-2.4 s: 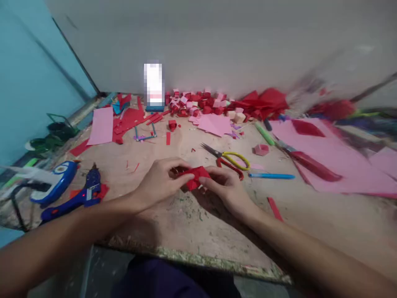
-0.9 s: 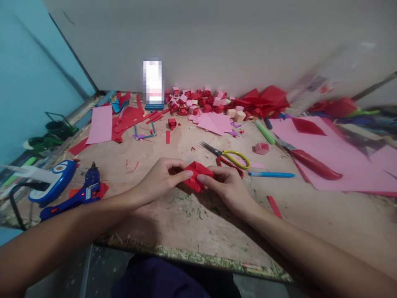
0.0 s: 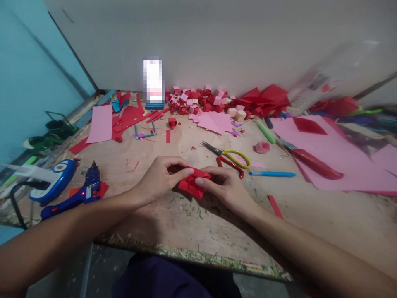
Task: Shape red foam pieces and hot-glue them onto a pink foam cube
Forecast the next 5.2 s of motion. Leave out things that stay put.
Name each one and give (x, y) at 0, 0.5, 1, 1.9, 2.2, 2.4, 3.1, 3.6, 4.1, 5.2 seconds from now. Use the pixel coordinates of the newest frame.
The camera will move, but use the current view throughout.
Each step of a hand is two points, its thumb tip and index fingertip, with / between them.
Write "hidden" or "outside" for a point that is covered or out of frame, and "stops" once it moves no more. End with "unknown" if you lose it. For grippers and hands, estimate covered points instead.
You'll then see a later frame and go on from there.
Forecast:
folded red sheet piece: (194, 183) (195, 184) (196, 191) (194, 194) (193, 193) (193, 189) (196, 176) (193, 175) (190, 165) (190, 162)
left hand: (194, 171)/(195, 173) (193, 171)/(196, 176) (195, 176)/(197, 182) (195, 176)/(196, 179) (192, 174)/(195, 180) (191, 171)/(193, 177) (190, 173)/(189, 176) (188, 166)/(184, 163) (188, 163)/(185, 162) (182, 154)/(181, 152)
right hand: (194, 178)/(193, 182) (198, 171)/(197, 177) (196, 174)/(195, 179) (194, 178)/(193, 182) (193, 178)/(192, 183) (195, 174)/(194, 181) (199, 169)/(197, 175) (200, 167)/(198, 175) (204, 169)/(204, 175) (205, 167)/(210, 174)

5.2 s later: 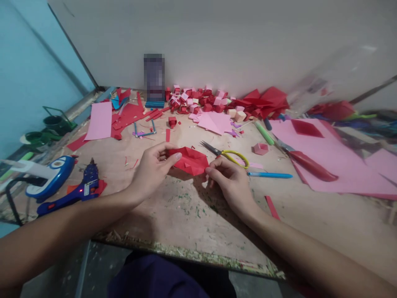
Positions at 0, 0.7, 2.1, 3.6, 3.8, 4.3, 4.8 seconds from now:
folded red sheet piece: (189, 161) (192, 172) (195, 178) (193, 179) (192, 182) (201, 166) (200, 169)
left hand: (182, 153)/(180, 151) (190, 165)/(193, 164) (194, 167)/(194, 170) (189, 167)/(187, 175) (192, 172)/(191, 179) (192, 166)/(195, 167) (196, 168)/(192, 168)
right hand: (204, 166)/(209, 173) (202, 167)/(201, 166) (201, 171)/(194, 168) (199, 170)/(200, 181) (197, 170)/(197, 178) (198, 170)/(197, 173) (202, 165)/(203, 169)

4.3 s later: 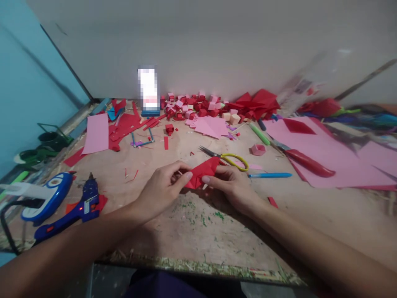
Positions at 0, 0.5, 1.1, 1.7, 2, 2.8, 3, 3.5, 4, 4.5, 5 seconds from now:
folded red sheet piece: (201, 174) (200, 177) (202, 198) (200, 189) (199, 189) (197, 188) (196, 186) (199, 183) (196, 191) (199, 181) (201, 181)
left hand: (193, 175)/(196, 174) (196, 176)/(192, 176) (196, 184)/(197, 183) (196, 180)/(195, 180) (199, 178)/(196, 180) (198, 180)/(197, 181) (195, 181)/(194, 182) (193, 172)/(190, 179) (198, 183)/(197, 186) stops
right hand: (199, 178)/(198, 181) (203, 173)/(204, 176) (199, 183)/(196, 189) (198, 181)/(193, 183) (200, 180)/(193, 177) (198, 179)/(195, 183) (198, 177)/(195, 183) (200, 175)/(198, 184) (197, 183)/(196, 191) (201, 175)/(200, 180) (204, 178)/(202, 169)

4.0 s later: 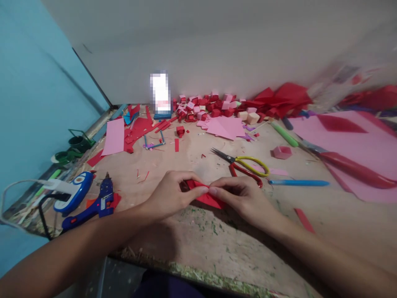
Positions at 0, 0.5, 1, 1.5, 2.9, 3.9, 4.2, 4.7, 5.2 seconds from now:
folded red sheet piece: (207, 196) (209, 186) (212, 186) (203, 177) (211, 186) (208, 189) stops
blue hot glue gun: (102, 200) (102, 200) (102, 200) (102, 200) (102, 200) (104, 203) (119, 169) (117, 167) (115, 168)
left hand: (208, 188)/(207, 191) (209, 184)/(205, 189) (210, 187)/(205, 189) (206, 182)/(201, 182) (208, 181)/(202, 178) (83, 219)/(97, 199) (104, 180)/(115, 167) (112, 179)/(115, 177) (118, 176)/(115, 174)
right hand: (207, 188)/(206, 197) (212, 180)/(210, 185) (215, 183)/(213, 173) (206, 186)/(202, 175) (210, 178)/(206, 179) (205, 179)/(204, 184) (206, 180)/(203, 185) (207, 182)/(204, 186) (207, 182)/(206, 190)

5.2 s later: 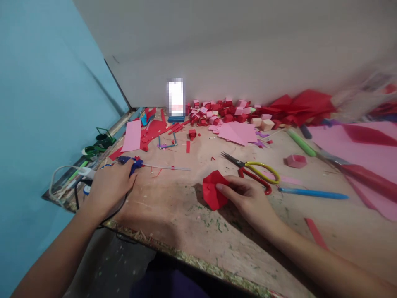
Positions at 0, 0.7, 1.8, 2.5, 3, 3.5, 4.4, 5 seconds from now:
folded red sheet piece: (215, 190) (219, 187) (220, 186) (222, 185) (219, 185) stops
left hand: (136, 171)/(132, 169) (216, 181)/(215, 179) (216, 178)/(209, 177) (219, 181)/(216, 178) (221, 183)/(213, 182) (221, 183)/(215, 182) (219, 181)/(214, 178) (216, 179)/(212, 178)
right hand: (215, 183)/(214, 191) (219, 179)/(217, 177) (222, 180)/(220, 179) (222, 180)/(215, 175) (219, 181)/(213, 178) (220, 180)/(227, 185) (223, 177)/(225, 178) (224, 178)/(227, 177)

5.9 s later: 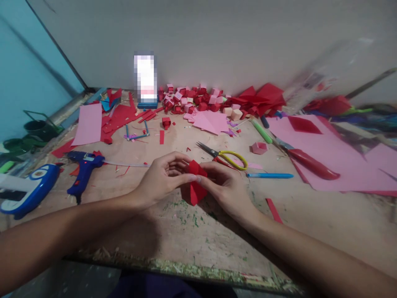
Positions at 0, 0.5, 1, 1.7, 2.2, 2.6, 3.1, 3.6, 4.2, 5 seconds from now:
folded red sheet piece: (197, 183) (204, 183) (205, 186) (200, 189) (195, 181) (195, 181) (196, 185) (193, 185) (192, 186) (195, 179)
left hand: (199, 177)/(193, 165) (196, 175)/(197, 172) (197, 176)/(195, 174) (196, 176)/(194, 177) (191, 169)/(191, 173) (195, 171)/(194, 172) (194, 175)/(193, 176) (192, 171)/(194, 172) (192, 173)/(191, 175) (185, 172)/(183, 174)
right hand: (193, 175)/(193, 171) (197, 171)/(198, 172) (197, 173)/(196, 177) (193, 177)/(192, 179) (201, 172)/(202, 172) (196, 175)/(194, 175) (195, 174)/(201, 173) (196, 171)/(194, 170) (196, 172)/(194, 174) (192, 173)/(191, 161)

